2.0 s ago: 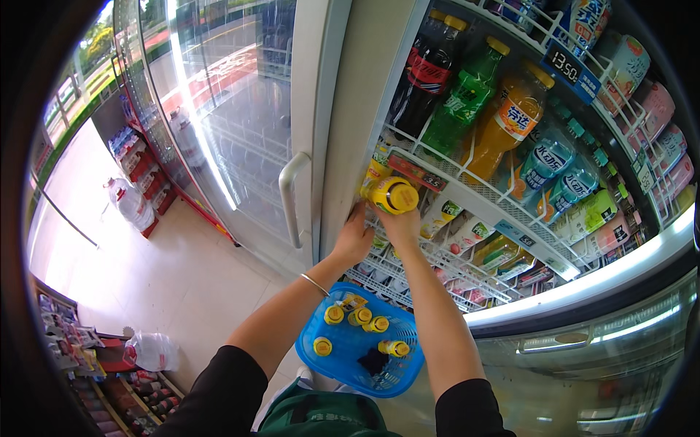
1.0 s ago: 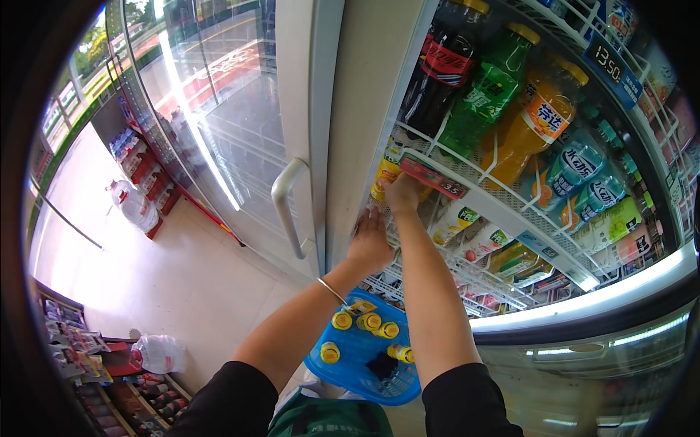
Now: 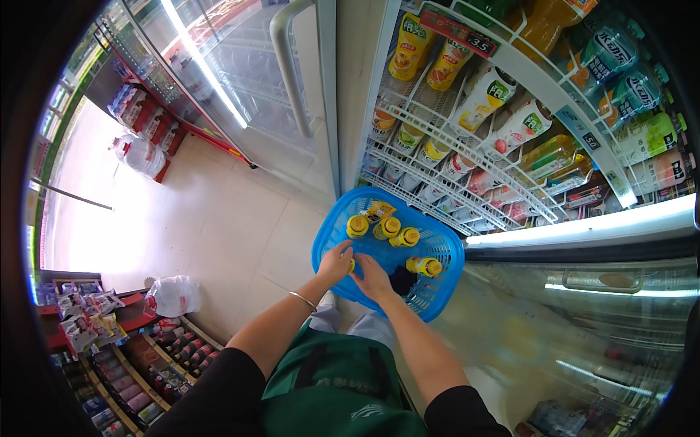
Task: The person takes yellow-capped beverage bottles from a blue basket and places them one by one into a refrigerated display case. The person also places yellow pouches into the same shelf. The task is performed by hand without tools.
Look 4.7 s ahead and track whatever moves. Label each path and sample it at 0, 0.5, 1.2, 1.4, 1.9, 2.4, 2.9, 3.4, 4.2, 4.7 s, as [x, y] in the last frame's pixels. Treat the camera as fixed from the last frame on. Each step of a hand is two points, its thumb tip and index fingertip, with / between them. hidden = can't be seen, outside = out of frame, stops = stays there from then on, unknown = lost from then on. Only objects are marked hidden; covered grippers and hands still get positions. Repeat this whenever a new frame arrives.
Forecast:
yellow juice bottle: [348, 264] [351, 268] [447, 245] [437, 245] [454, 100] [451, 81] [436, 84] [448, 77] stops
yellow juice bottle: [423, 267] [423, 267] [423, 267] [423, 267] [423, 267] [423, 267] [423, 267] [423, 267] [424, 256] [451, 212]
left hand: [352, 249]/[350, 242] [339, 255]/[337, 251] [427, 241]/[429, 232] [433, 260]/[430, 233] [433, 123]/[433, 88] [443, 105]/[428, 72] [431, 90]/[423, 71] [422, 233]/[426, 221] [406, 248]/[408, 246] [432, 246]/[423, 211]
right hand: [353, 272]/[356, 255] [357, 269]/[362, 255] [491, 200]/[490, 180] [471, 199]/[475, 173] [430, 128]/[480, 82] [429, 131]/[459, 103] [437, 182]/[461, 160] [449, 242]/[460, 229] [451, 249]/[460, 235] [474, 191]/[488, 190]

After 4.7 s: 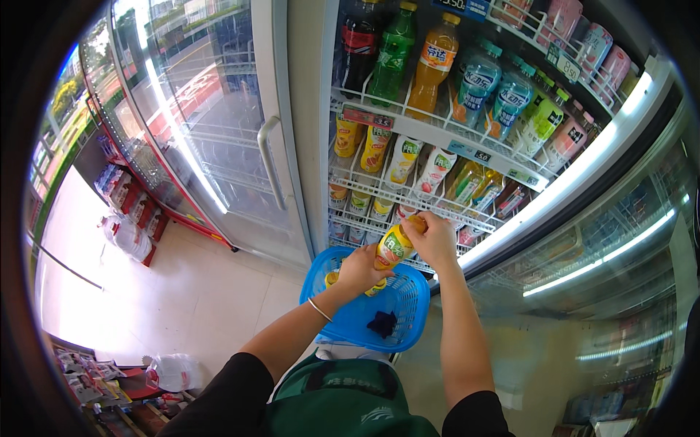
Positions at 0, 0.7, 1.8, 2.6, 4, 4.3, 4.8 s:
yellow juice bottle: [396, 244] [370, 156] [373, 149] [374, 146] [374, 146] [374, 146] hidden
yellow juice bottle: [375, 286] [375, 286] [375, 286] [375, 286] [387, 237] [361, 187] [369, 157]
left hand: [390, 274]/[377, 251] [376, 176]/[364, 158] [375, 162]/[362, 149] [366, 257]/[367, 248] [386, 270]/[374, 241] [370, 210]/[357, 191] [371, 172]/[357, 152]
right hand: [404, 222]/[417, 220] [380, 201]/[385, 184] [377, 196]/[384, 181] [380, 250]/[382, 227] [391, 220]/[406, 209] [372, 188]/[385, 159] [380, 182]/[385, 168]

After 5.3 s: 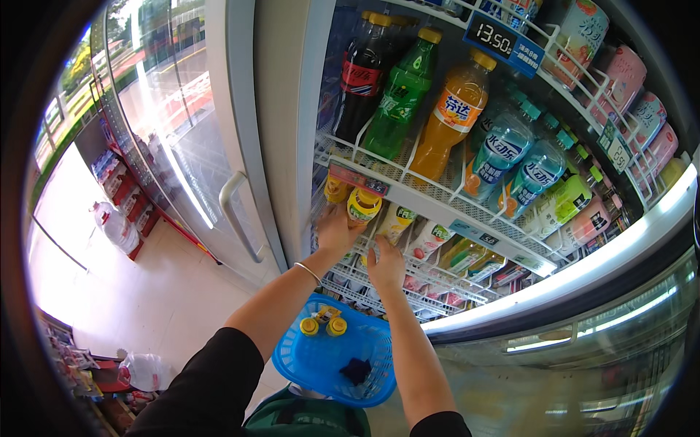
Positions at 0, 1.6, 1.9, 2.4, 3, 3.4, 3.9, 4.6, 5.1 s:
yellow juice bottle: [336, 327] [335, 327] [343, 339] [361, 338] [348, 242] [333, 195] [331, 187] [336, 187] [340, 186]
left hand: [361, 227]/[349, 206] [323, 360]/[323, 351] [320, 351]/[319, 341] [355, 347]/[354, 328] [336, 249]/[329, 216] [338, 240]/[320, 211] [337, 204]/[322, 186] [352, 185]/[344, 177] [361, 183]/[348, 173]
right hand: [372, 250]/[380, 236] [335, 333]/[340, 321] [354, 330]/[363, 318] [390, 304]/[394, 288] [324, 252]/[360, 221] [327, 210]/[355, 184] [347, 223]/[361, 201] [343, 249]/[345, 225] [347, 245]/[349, 222]

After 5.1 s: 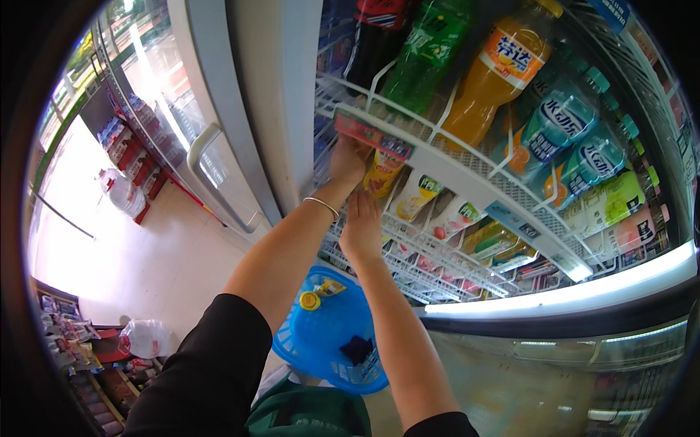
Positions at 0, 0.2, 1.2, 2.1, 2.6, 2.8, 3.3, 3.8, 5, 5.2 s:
yellow juice bottle: [310, 300] [310, 300] [338, 304] [377, 177] [377, 175] [377, 174] [377, 176] [376, 174] hidden hidden
left hand: [372, 144]/[358, 132] [342, 227]/[342, 202] [318, 320]/[317, 301] [373, 202]/[364, 174] [372, 197]/[360, 167] [371, 197]/[361, 164] [368, 196]/[359, 166] [369, 193]/[361, 163] [343, 167]/[333, 155] [344, 169]/[336, 156]
right hand: [351, 216]/[355, 189] [341, 226]/[347, 201] [354, 282]/[367, 271] [374, 248]/[410, 217] [370, 245]/[396, 216] [372, 216]/[395, 189] [377, 205]/[392, 180] [362, 219]/[382, 191] [353, 98]/[377, 89] [352, 105]/[377, 96]

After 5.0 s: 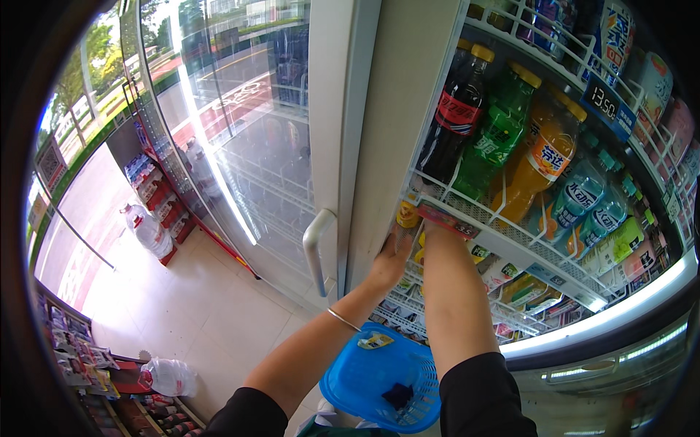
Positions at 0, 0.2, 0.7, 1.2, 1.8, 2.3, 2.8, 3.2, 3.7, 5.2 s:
yellow price tag: [375, 341] [375, 341] [375, 341] [375, 341] [375, 341] [386, 349] [429, 355] [433, 342] [428, 337] [418, 268]
left hand: [411, 238]/[395, 225] [409, 239]/[397, 225] [398, 234]/[395, 221] [404, 258]/[395, 240] [360, 355]/[356, 357] [355, 352]/[349, 349] [409, 344]/[399, 336] [415, 322]/[401, 305] [423, 338]/[422, 339] [414, 270]/[415, 262]
right hand: [413, 175]/[431, 165] [413, 182]/[431, 172] [395, 194]/[415, 178] [414, 246]/[426, 231] [381, 349]/[392, 345] [393, 348]/[395, 345] [457, 349]/[479, 336] [451, 342]/[452, 339] [438, 333]/[451, 339] [429, 267]/[434, 260]

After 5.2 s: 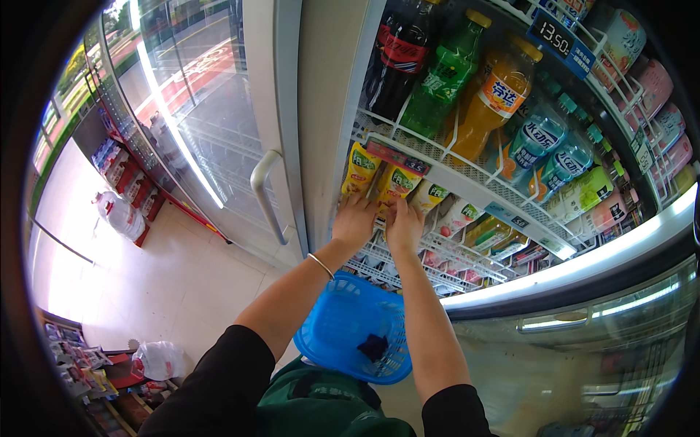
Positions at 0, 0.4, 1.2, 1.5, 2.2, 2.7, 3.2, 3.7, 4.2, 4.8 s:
right hand: [388, 212]/[393, 205] [391, 211]/[394, 203] [390, 211]/[393, 210] [391, 212]/[394, 209] [388, 219]/[386, 211] [386, 212]/[388, 209] [390, 208]/[393, 209] [390, 206]/[393, 205] [386, 184]/[414, 175] [388, 206]/[396, 200]

